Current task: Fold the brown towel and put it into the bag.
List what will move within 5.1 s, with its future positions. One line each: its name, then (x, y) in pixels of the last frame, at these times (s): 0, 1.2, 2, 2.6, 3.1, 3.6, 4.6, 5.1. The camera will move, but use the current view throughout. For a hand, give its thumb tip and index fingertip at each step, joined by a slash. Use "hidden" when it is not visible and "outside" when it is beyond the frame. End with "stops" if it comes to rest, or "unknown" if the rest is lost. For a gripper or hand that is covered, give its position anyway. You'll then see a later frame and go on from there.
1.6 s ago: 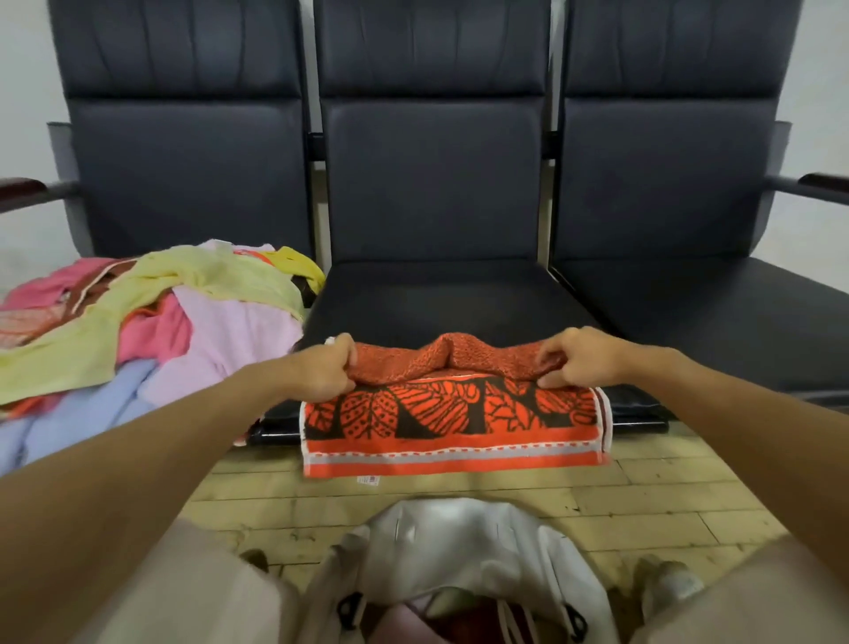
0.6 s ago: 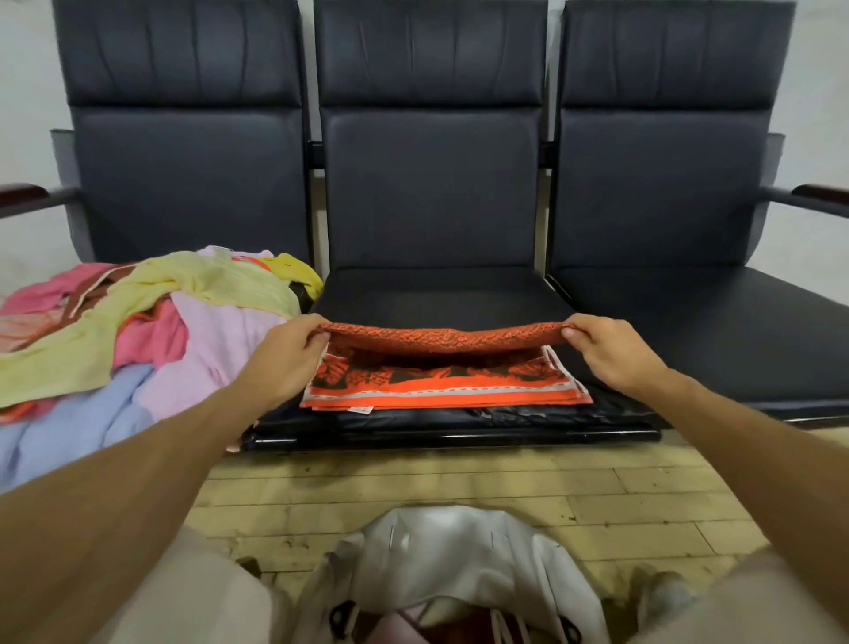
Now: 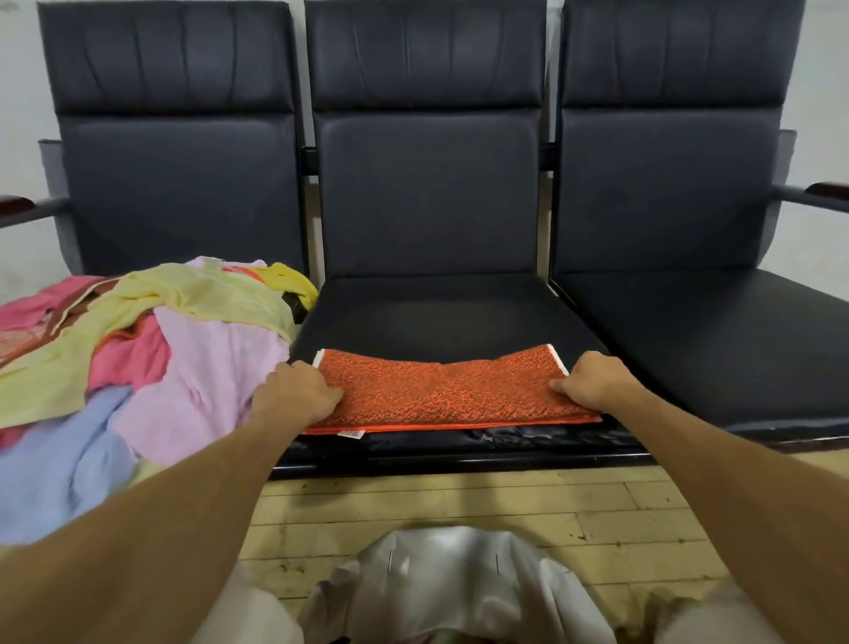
brown patterned towel with orange trim: (444, 392) (470, 417) (463, 388) (457, 440) (511, 619) outside outside outside
white bag: (458, 591) (458, 591) (458, 591) (458, 591) (458, 591) (458, 591) outside outside
left hand: (336, 383)/(303, 375) (525, 342)/(514, 346) (419, 365)/(430, 348) (434, 409)/(433, 400) (460, 604)/(462, 599) (417, 594)/(420, 597) (431, 526)/(429, 529) (441, 529)/(443, 533)
right hand: (546, 382)/(575, 391) (551, 395)/(553, 402) (489, 347)/(484, 347) (498, 424)/(482, 420) (513, 577)/(516, 571) (486, 628)/(474, 598) outside/(412, 617) outside

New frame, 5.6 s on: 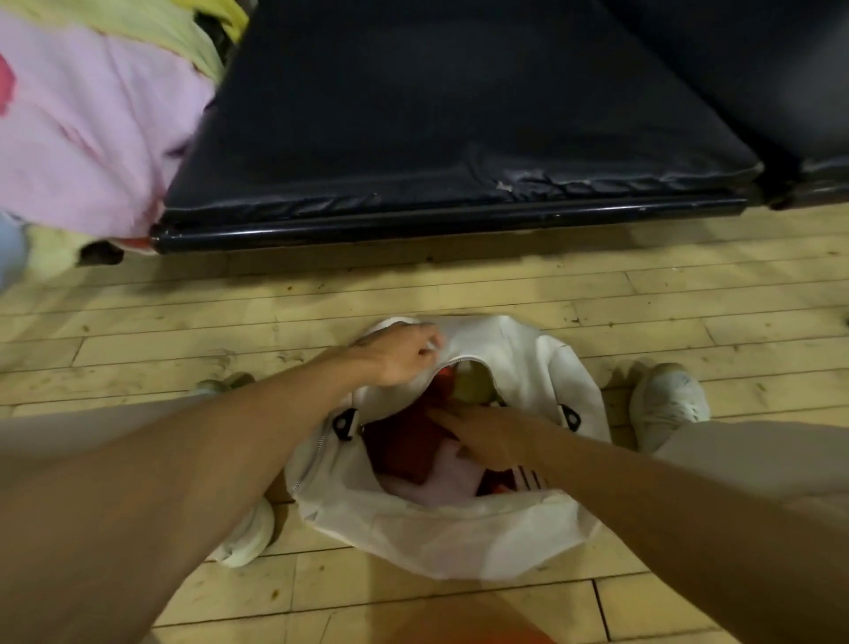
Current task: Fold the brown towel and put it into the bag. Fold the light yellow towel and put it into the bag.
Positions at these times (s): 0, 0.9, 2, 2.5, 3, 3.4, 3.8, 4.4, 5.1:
brown patterned towel with orange trim: (411, 438) (430, 408) stops
light yellow towel: (139, 19) (139, 19) outside (177, 144) (446, 165) (450, 196) (440, 204) (426, 224) (431, 226)
white bag: (448, 449) (449, 378) stops
left hand: (434, 351)/(443, 344) (198, 128)/(220, 134) outside outside (345, 52)/(358, 90) (408, 132)/(400, 149) (354, 157)/(376, 137) (361, 134)/(336, 139) (312, 109)/(291, 113)
right hand: (454, 447)/(427, 410) (382, 149)/(367, 154) (86, 9)/(69, 6) outside/(157, 1) (516, 51)/(514, 84) (454, 138)/(454, 122) (564, 91)/(558, 105) (440, 124)/(446, 111) (547, 87)/(565, 92)

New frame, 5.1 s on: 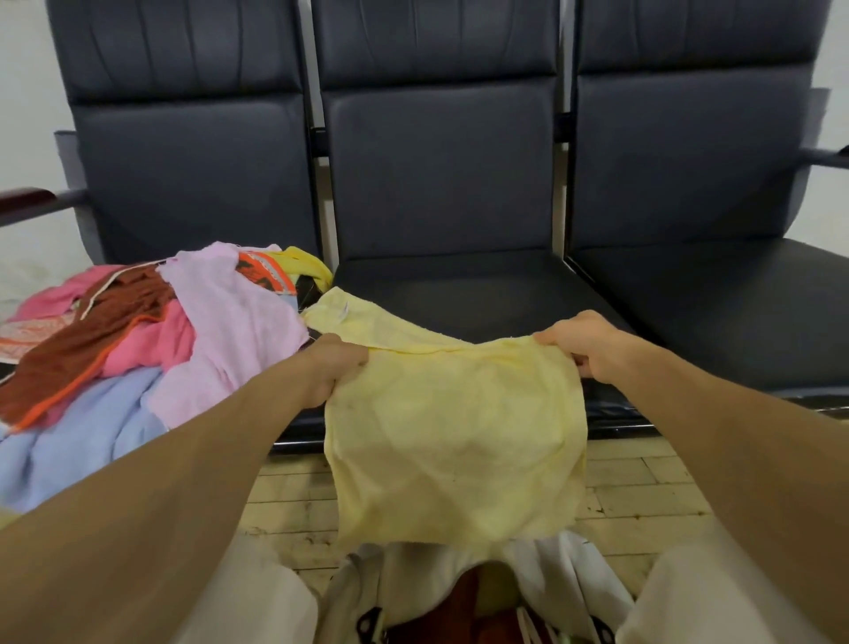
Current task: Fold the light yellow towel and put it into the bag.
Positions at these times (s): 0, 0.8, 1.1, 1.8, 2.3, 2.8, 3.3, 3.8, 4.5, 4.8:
light yellow towel: (454, 425) (457, 410) (466, 410) (476, 413) (464, 415) (450, 418) (455, 430) (450, 423) (481, 489) (466, 486)
left hand: (374, 357)/(358, 353) (329, 287)/(344, 283) (329, 273)/(341, 272) (318, 276)/(322, 276) (322, 304)/(318, 291) (302, 284)/(311, 276) (329, 322)/(330, 308) (339, 311)/(343, 319) (395, 316)/(397, 329) (364, 343)/(371, 358)
right hand: (532, 342)/(546, 342) (598, 286)/(587, 261) (604, 283)/(601, 248) (600, 256)/(601, 277) (584, 300)/(591, 271) (603, 280)/(608, 276) (576, 340)/(580, 318) (574, 298)/(564, 320) (569, 288)/(555, 317) (556, 342)/(561, 368)

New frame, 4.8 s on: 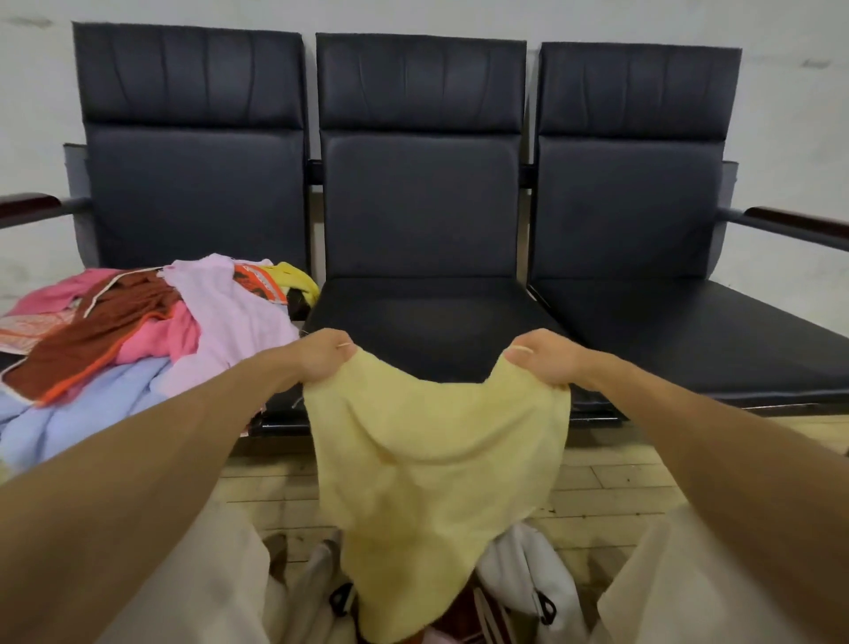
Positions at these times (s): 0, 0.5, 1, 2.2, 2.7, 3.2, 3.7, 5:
light yellow towel: (431, 465) (418, 420) (433, 417) (433, 424) (434, 427) (436, 414) (435, 412) (423, 346)
left hand: (352, 343)/(356, 356) (305, 284)/(307, 290) (309, 293)/(304, 307) (321, 286)/(306, 297) (330, 306)/(319, 304) (311, 295)/(305, 287) (307, 285)/(305, 281) (234, 183)/(237, 177)
right hand: (507, 349)/(512, 371) (546, 293)/(545, 296) (560, 302)/(565, 310) (537, 302)/(551, 312) (551, 323)/(535, 311) (563, 306)/(548, 289) (576, 307)/(561, 288) (596, 186)/(599, 163)

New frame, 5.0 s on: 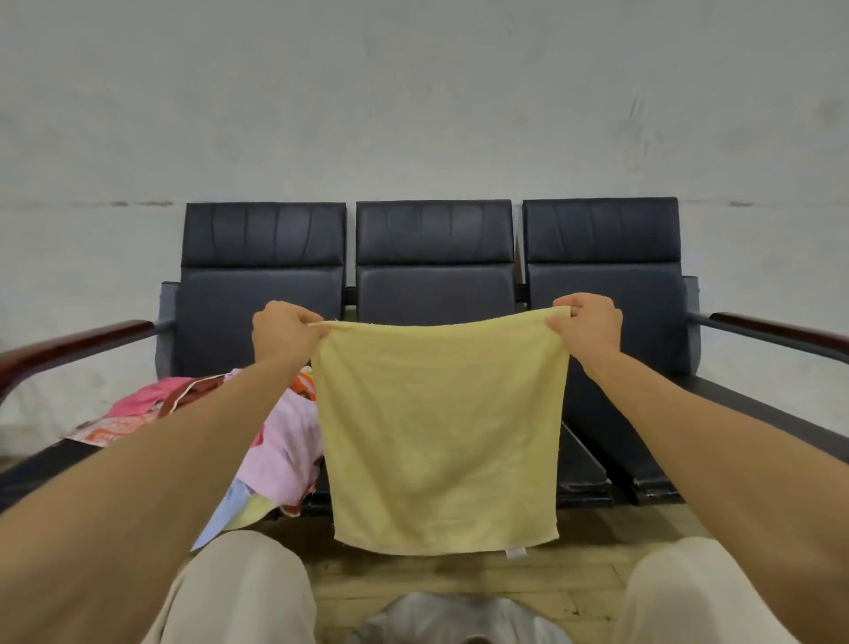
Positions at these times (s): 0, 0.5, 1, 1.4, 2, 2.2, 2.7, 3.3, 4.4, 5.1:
light yellow towel: (442, 433) (445, 441) (458, 449) (464, 486) (457, 465) (456, 460) (457, 458) (456, 462) (487, 478) (480, 481)
left hand: (318, 325)/(319, 320) (325, 340)/(323, 338) (364, 361)/(358, 360) (386, 431)/(381, 423) (398, 446)/(398, 445) (398, 434)/(395, 432) (376, 429)/(373, 433) (385, 449)/(354, 447) (487, 416)/(484, 417) (444, 449)/(462, 449)
right hand: (554, 318)/(555, 303) (551, 326)/(556, 324) (527, 355)/(525, 356) (525, 440)/(527, 453) (510, 445)/(511, 454) (518, 430)/(510, 432) (547, 431)/(534, 437) (552, 445)/(553, 452) (533, 457)/(529, 461) (491, 456)/(504, 446)

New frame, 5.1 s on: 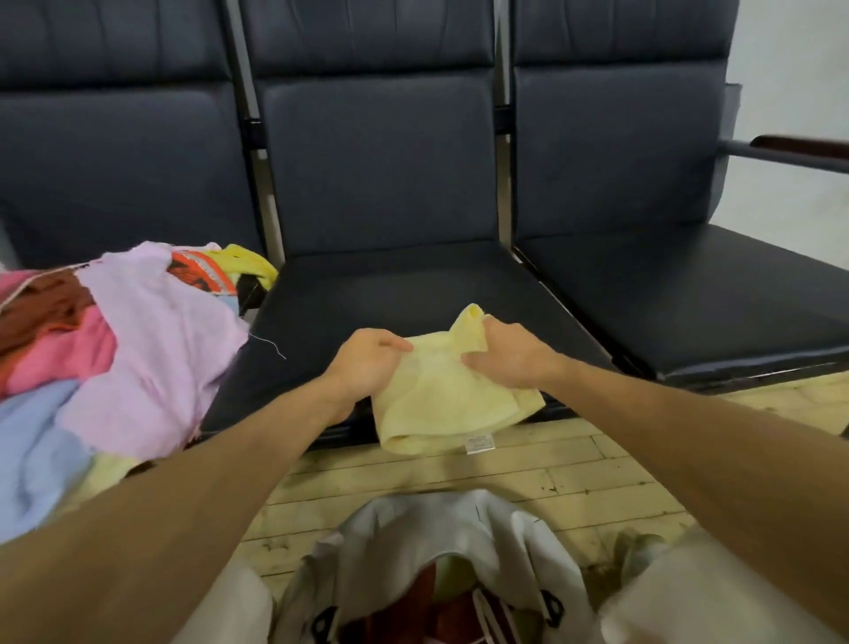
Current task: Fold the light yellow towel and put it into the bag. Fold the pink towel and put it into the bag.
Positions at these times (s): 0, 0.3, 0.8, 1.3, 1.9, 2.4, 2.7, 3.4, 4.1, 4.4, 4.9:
light yellow towel: (444, 389) (436, 351) (445, 461) (480, 605) (456, 643) (436, 628) (440, 583) (442, 581) (452, 581) stops
white bag: (435, 574) (435, 574) (435, 574) (435, 574) outside (429, 633) (429, 625) (423, 629) outside stops
left hand: (390, 353)/(418, 350) (372, 346)/(366, 334) (399, 491)/(388, 433) (450, 626)/(442, 604) (446, 554)/(451, 530) (457, 478)/(452, 477) (458, 471)/(453, 469) (454, 500)/(452, 479) (410, 462)/(412, 462) (309, 352)/(322, 357) (139, 360)/(142, 377)
right hand: (460, 355)/(479, 337) (432, 277)/(426, 286) (433, 393)/(418, 399) (485, 535)/(484, 507) (496, 592)/(496, 582) (445, 643)/(454, 574) (440, 583)/(456, 521) (416, 583)/(420, 551) (461, 509)/(447, 505) (389, 384)/(389, 377) (209, 342)/(218, 332)

